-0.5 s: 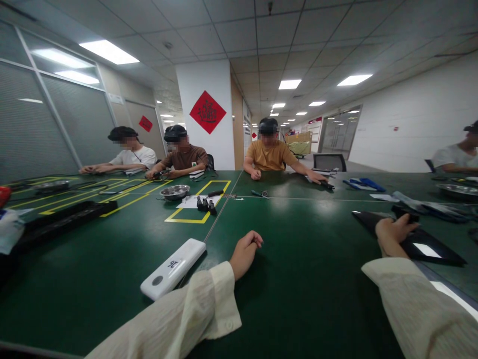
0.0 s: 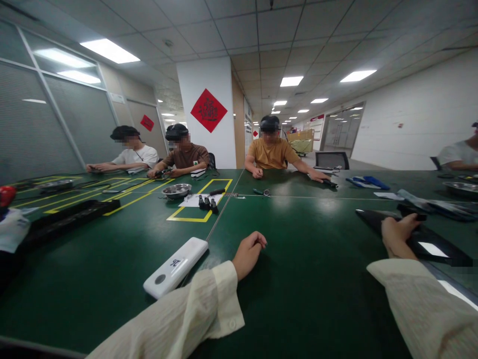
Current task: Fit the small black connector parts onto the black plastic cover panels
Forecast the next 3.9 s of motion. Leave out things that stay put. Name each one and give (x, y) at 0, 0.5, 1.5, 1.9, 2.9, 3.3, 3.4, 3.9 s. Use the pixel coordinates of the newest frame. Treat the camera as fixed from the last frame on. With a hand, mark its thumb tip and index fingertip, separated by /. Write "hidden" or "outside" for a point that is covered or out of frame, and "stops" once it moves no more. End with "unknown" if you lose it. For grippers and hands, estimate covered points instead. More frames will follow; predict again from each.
small black connector part with wires: (412, 211) (366, 216) (260, 227) (257, 230) (248, 229) stops
glossy black plastic cover panel: (417, 238) (417, 238) (417, 238) (417, 238) (417, 238) (417, 238) (417, 238) (407, 234)
left hand: (257, 248)/(265, 245) (260, 250)/(267, 249) (257, 248)/(263, 257) (263, 254)/(267, 266) (264, 257)/(268, 268) stops

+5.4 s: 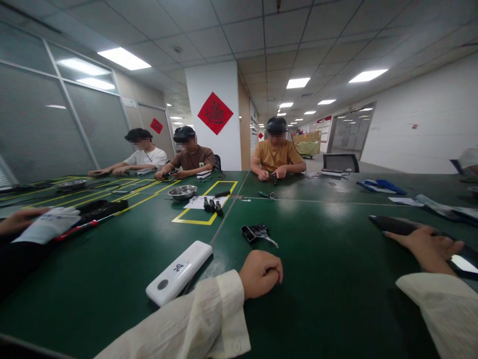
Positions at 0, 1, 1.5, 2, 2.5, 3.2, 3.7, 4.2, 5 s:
glossy black plastic cover panel: (427, 241) (308, 226) (284, 251) (284, 255) stops
left hand: (274, 274)/(279, 287) (269, 261)/(277, 266) (278, 270)/(289, 264) (278, 268)/(288, 258) (281, 265)/(290, 251) (287, 281)/(289, 251) (291, 294)/(289, 252) stops
right hand: (388, 229)/(424, 230) (296, 249)/(304, 229) (281, 289)/(281, 250) (282, 291)/(281, 246) (281, 288)/(278, 244) (281, 275)/(278, 245) (281, 275)/(277, 245) (282, 273)/(276, 245) (284, 270)/(278, 247)

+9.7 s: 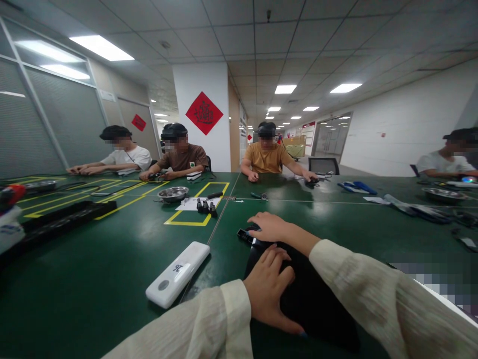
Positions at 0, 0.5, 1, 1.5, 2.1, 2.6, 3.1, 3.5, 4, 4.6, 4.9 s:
small black connector part with wires: (246, 236) (243, 235) (239, 233) (276, 222) (298, 234) (290, 242) (285, 249) (286, 249) (292, 251) stops
left hand: (305, 342)/(293, 282) (306, 342)/(302, 263) (303, 337)/(302, 263) (302, 340)/(290, 284) (268, 243)/(268, 244) (267, 240)/(271, 244) (268, 240)/(271, 244) (268, 239)/(271, 244) (269, 241)/(272, 244) (270, 242)/(273, 246) (272, 245)/(274, 248)
right hand: (251, 234)/(249, 223) (248, 243)/(241, 230) (244, 238)/(235, 235) (277, 211)/(278, 211) (305, 223)/(307, 227) (296, 237)/(294, 233) (291, 246)/(287, 242) (290, 244)/(285, 241) (307, 234)/(288, 238) (308, 239)/(307, 235) (312, 233)/(305, 228)

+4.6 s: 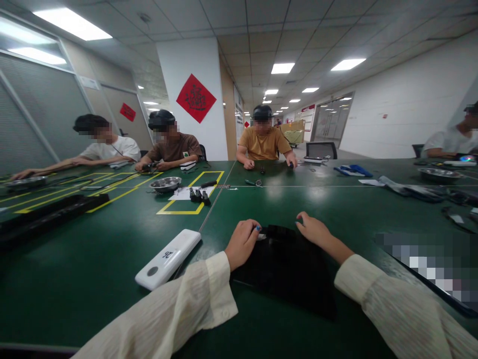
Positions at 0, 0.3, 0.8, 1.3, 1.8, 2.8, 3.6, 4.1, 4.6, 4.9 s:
glossy black plastic cover panel: (282, 269) (282, 269) (280, 267) (281, 267) (282, 267) (281, 269) (277, 245) (275, 234) (269, 233) (267, 235)
left hand: (258, 228)/(261, 231) (259, 230)/(262, 232) (262, 244)/(270, 235) (262, 244)/(269, 244) (263, 241)/(267, 247) (235, 215)/(243, 219) (241, 216)/(244, 219) (253, 225)/(254, 229) (257, 229)/(257, 234) (257, 229)/(257, 235)
right hand: (298, 223)/(297, 219) (301, 217)/(295, 213) (284, 243)/(275, 242) (274, 249)/(262, 250) (272, 252)/(260, 252) (274, 233)/(265, 223) unknown

